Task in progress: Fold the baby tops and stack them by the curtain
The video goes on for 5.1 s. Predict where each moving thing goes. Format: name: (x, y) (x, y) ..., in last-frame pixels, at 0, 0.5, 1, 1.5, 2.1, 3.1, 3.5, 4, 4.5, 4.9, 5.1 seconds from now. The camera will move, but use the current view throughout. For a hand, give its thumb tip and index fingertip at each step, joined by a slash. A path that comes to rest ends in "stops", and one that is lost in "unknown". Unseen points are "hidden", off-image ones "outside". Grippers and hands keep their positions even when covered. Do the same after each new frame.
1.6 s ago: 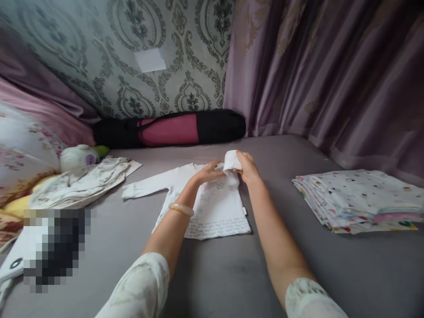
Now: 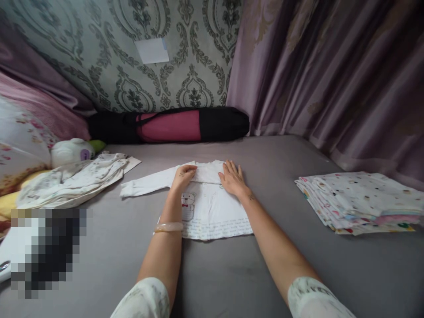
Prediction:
left hand: (196, 172)/(198, 169) (193, 173)/(197, 169) (189, 168)/(191, 164) (192, 170)/(191, 164) (195, 171)/(197, 167) (191, 171)/(193, 168) (190, 173)/(192, 168) (188, 165)/(191, 163) (188, 165)/(189, 163) (186, 167)/(190, 162) (198, 175)/(201, 170)
right hand: (221, 173)/(224, 164) (221, 173)/(224, 165) (228, 164)/(227, 160) (235, 166)/(231, 165) (221, 172)/(226, 164) (221, 172)/(227, 164) (221, 165)/(221, 163) (218, 161)/(218, 161) (218, 161)/(218, 160) (224, 161)/(223, 155) (219, 171)/(223, 163)

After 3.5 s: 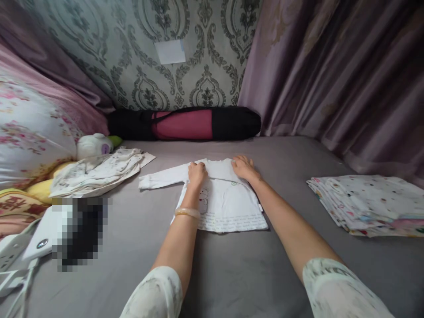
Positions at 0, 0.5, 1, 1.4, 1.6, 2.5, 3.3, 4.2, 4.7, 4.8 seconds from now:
left hand: (202, 169)/(203, 165) (200, 162)/(202, 161) (200, 162)/(200, 160) (199, 164)/(202, 159) (210, 172)/(213, 167) (184, 177)/(182, 168) (150, 180)/(144, 182) (144, 170)/(143, 168) (141, 167)/(140, 165) (140, 167)/(138, 163)
right hand: (233, 163)/(232, 161) (229, 159)/(229, 159) (229, 159)/(229, 159) (236, 159)/(235, 153) (230, 168)/(234, 162) (202, 176)/(204, 167) (201, 159)/(202, 160) (203, 158)/(202, 157) (181, 172)/(188, 163) (178, 173)/(186, 163)

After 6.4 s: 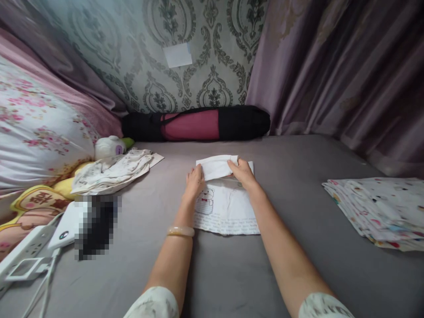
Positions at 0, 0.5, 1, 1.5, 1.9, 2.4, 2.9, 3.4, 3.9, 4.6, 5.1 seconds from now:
left hand: (201, 174)/(200, 165) (203, 174)/(200, 167) (215, 166)/(217, 162) (216, 169)/(215, 164) (215, 169)/(208, 164) (212, 169)/(206, 165) (210, 161)/(208, 161) (209, 160)/(209, 160) (208, 160)/(205, 160) (222, 171)/(216, 164) (212, 174)/(207, 166)
right hand: (228, 162)/(227, 163) (237, 168)/(237, 165) (219, 174)/(217, 164) (219, 175)/(217, 167) (223, 173)/(225, 165) (227, 172)/(232, 164) (238, 159)/(238, 161) (239, 159)/(239, 159) (238, 159)/(239, 160) (224, 173)/(221, 165) (235, 174)/(235, 165)

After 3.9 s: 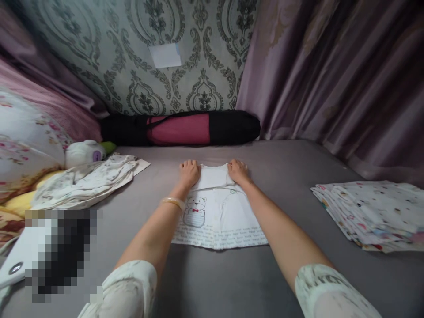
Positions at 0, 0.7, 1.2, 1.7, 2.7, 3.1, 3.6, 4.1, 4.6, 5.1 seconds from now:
left hand: (199, 165)/(196, 165) (213, 177)/(208, 169) (203, 180)/(197, 172) (199, 176)/(196, 168) (202, 207)/(201, 189) (205, 209)/(205, 192) (215, 224)/(214, 205) (197, 276)/(210, 253) (163, 237)/(180, 230) (170, 238)/(175, 231)
right hand: (230, 164)/(230, 164) (215, 180)/(212, 171) (227, 180)/(227, 171) (228, 179)/(227, 169) (231, 206)/(227, 191) (229, 211)/(224, 195) (218, 230)/(216, 209) (244, 293)/(225, 272) (270, 241)/(254, 236) (268, 241)/(255, 230)

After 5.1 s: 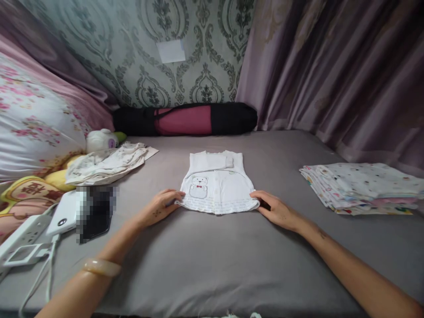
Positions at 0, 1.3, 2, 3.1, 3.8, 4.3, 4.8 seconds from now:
white long-sleeved baby top with bear print: (217, 183) (217, 166) stops
left hand: (180, 205)/(183, 201) (193, 155)/(192, 155) (190, 153)/(190, 153) unknown
right hand: (259, 206)/(249, 199) (242, 155)/(242, 151) (243, 154)/(242, 153) (218, 163)/(215, 155) (221, 160)/(222, 153) (227, 159)/(231, 153) (233, 159)/(238, 154)

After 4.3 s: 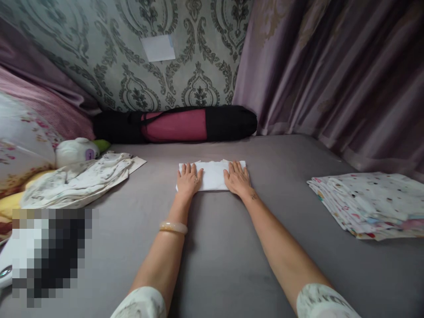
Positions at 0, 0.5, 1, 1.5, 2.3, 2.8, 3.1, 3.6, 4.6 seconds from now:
left hand: (202, 170)/(195, 165) (193, 171)/(183, 165) (186, 171)/(184, 164) (179, 173)/(183, 164) (173, 170)/(176, 163) (173, 169)/(175, 162) (170, 169)/(174, 161) (165, 166)/(169, 160) (207, 172)/(209, 167)
right hand: (225, 170)/(229, 163) (231, 170)/(237, 163) (231, 168)/(237, 161) (223, 169)/(225, 162) (206, 174)/(207, 166) (196, 174)/(199, 165) (190, 173)/(194, 164) (176, 173)/(180, 165) (211, 174)/(210, 165)

